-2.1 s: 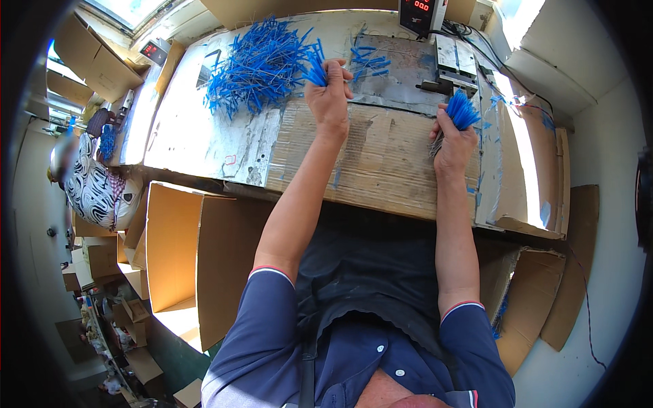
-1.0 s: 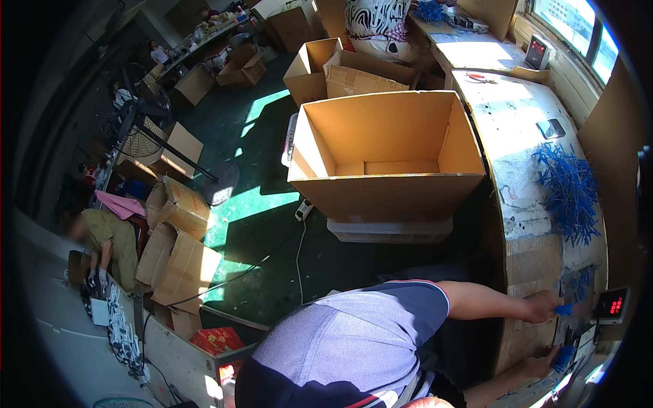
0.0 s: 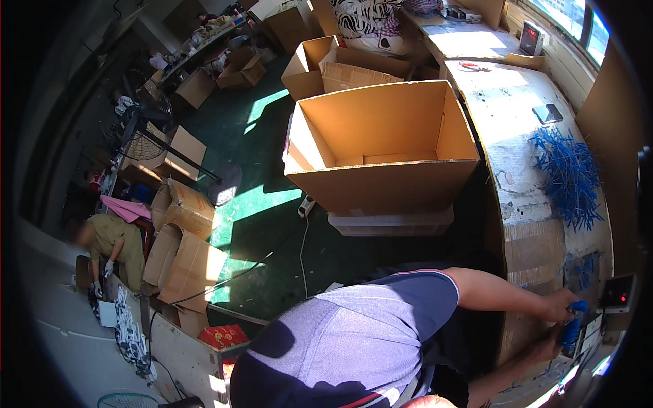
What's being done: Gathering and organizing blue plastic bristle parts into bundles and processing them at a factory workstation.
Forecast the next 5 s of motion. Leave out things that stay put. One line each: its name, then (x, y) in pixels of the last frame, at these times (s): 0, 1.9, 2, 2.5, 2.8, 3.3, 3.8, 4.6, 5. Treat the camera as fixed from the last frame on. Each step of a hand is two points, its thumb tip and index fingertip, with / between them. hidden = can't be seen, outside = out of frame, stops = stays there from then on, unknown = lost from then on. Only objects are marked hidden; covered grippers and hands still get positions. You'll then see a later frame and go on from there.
small bundle of blue bristle parts: (578, 306) (565, 283) (569, 282) (580, 271) (582, 284) (582, 288) (573, 315) (570, 319) (575, 316)
thick bundle of blue bristle parts: (569, 334) (553, 345) (553, 345) (554, 356) (562, 360) stops
left hand: (571, 317)/(570, 311) (571, 293)/(565, 299) (573, 291)/(567, 298) (584, 281)/(577, 289) (584, 294)/(577, 299) (583, 298)/(575, 303) (572, 309)/(579, 309) (568, 311)/(573, 315) (573, 308)/(580, 307)
right hand: (562, 324)/(563, 324) (556, 330)/(556, 332) (556, 331)/(556, 333) (555, 342)/(552, 348) (561, 345)/(559, 351) stops

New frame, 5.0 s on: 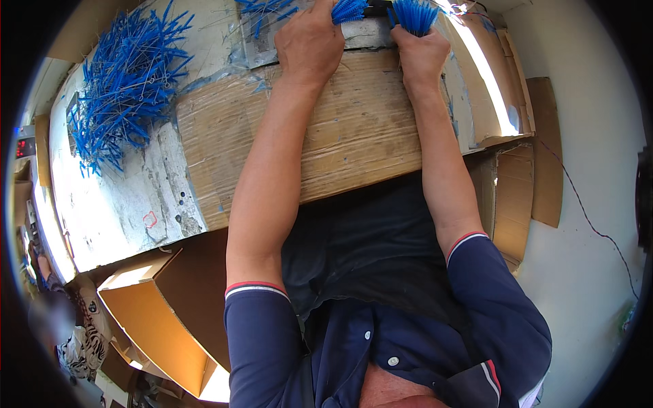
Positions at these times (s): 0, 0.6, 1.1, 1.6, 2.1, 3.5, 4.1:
small bundle of blue bristle parts: (347, 11) (365, 9) (359, 31) (342, 5) (343, 11) (338, 6) (337, 4)
thick bundle of blue bristle parts: (414, 22) (428, 18) (416, 36) (423, 22) (422, 30) (415, 34) (400, 36)
left hand: (332, 17)/(332, 2) (341, 20)/(345, 10) (343, 32)/(347, 26) (327, 14)/(328, 4) (328, 22)/(329, 8) (341, 14)/(335, 5) (359, 8)/(354, 7)
right hand: (396, 26)/(403, 33) (402, 19)/(406, 23) (392, 36)/(399, 35) (398, 27)/(404, 26) (398, 33)/(404, 33) (390, 35)/(395, 34) (377, 43)/(382, 40)

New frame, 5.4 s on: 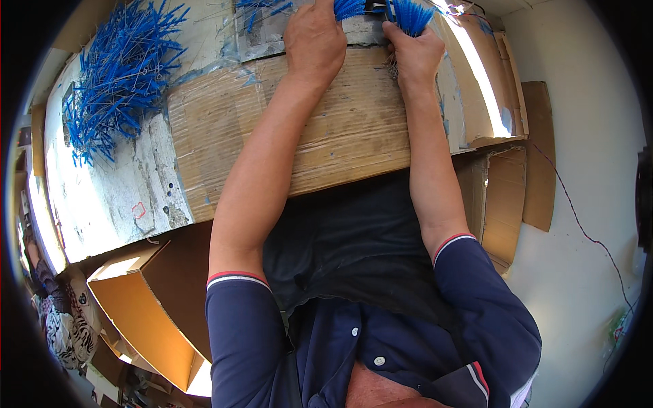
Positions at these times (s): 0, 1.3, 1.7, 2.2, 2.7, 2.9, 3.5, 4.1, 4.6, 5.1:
thick bundle of blue bristle parts: (410, 24) (406, 21) (411, 21) (418, 32) (414, 32) (409, 28) (409, 21) (420, 32) (423, 34) (407, 26)
left hand: (324, 13)/outside (333, 14)/outside (330, 14)/outside (335, 23)/(334, 13) (333, 16)/(325, 2) (336, 14)/outside (332, 17)/outside (340, 21)/(338, 9) (332, 14)/(327, 1) (336, 13)/(329, 2)
right hand: (388, 23)/(395, 30) (388, 26)/(394, 31) (386, 20)/(391, 25) (392, 25)/(400, 22) (390, 29)/(395, 25) (386, 25)/(393, 28) (386, 16)/(392, 26) (398, 24)/(402, 26) (401, 29)/(407, 28) (384, 32)/(393, 28)

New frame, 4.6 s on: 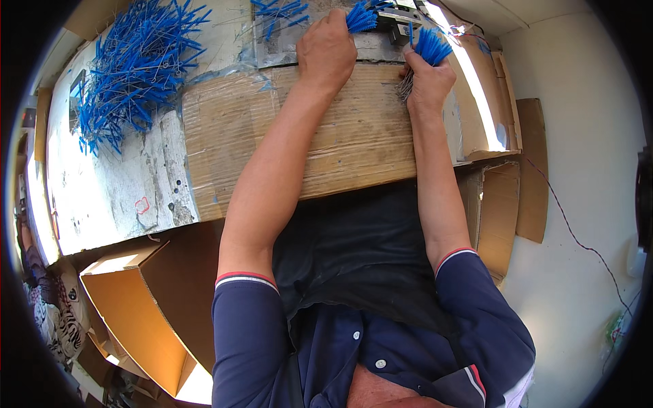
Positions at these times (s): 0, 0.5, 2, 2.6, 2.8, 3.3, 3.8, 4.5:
thick bundle of blue bristle parts: (428, 54) (414, 46) (426, 50) (421, 46) (419, 40) (417, 38) (425, 47) (418, 38)
left hand: (347, 30)/(342, 18) (351, 29)/(344, 19) (352, 36)/(350, 30) (340, 28)/(344, 16) (343, 27)/(346, 16) (339, 25)/(342, 16) (345, 32)/(347, 28) (338, 27)/(339, 20)
right hand: (408, 49)/(414, 47) (392, 50)/(401, 47) (399, 44)/(407, 45) (393, 46)/(404, 45) (391, 41)/(403, 41) (392, 35)/(401, 40) (403, 46)/(406, 42) (395, 39)/(404, 40)

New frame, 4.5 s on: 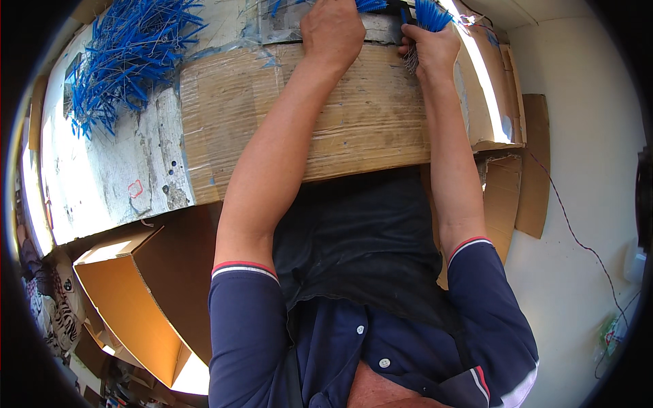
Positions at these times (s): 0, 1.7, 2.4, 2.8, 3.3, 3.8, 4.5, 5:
thick bundle of blue bristle parts: (428, 23) (434, 35) (427, 22) (431, 29) (437, 34) (425, 25) (433, 29) (435, 32)
left hand: (347, 6)/(348, 0) (350, 16)/(351, 10) (354, 8)/outside (357, 15)/(357, 4) (358, 16)/(358, 9) (348, 7)/(349, 0) (353, 11)/(355, 3) (358, 16)/(358, 8)
right hand: (405, 23)/(414, 24) (411, 31)/(416, 29) (401, 23)/(409, 24) (409, 25)/(415, 26) (415, 30)/(420, 31) (405, 25)/(409, 29) (415, 24)/(418, 25) (417, 28)/(420, 27)

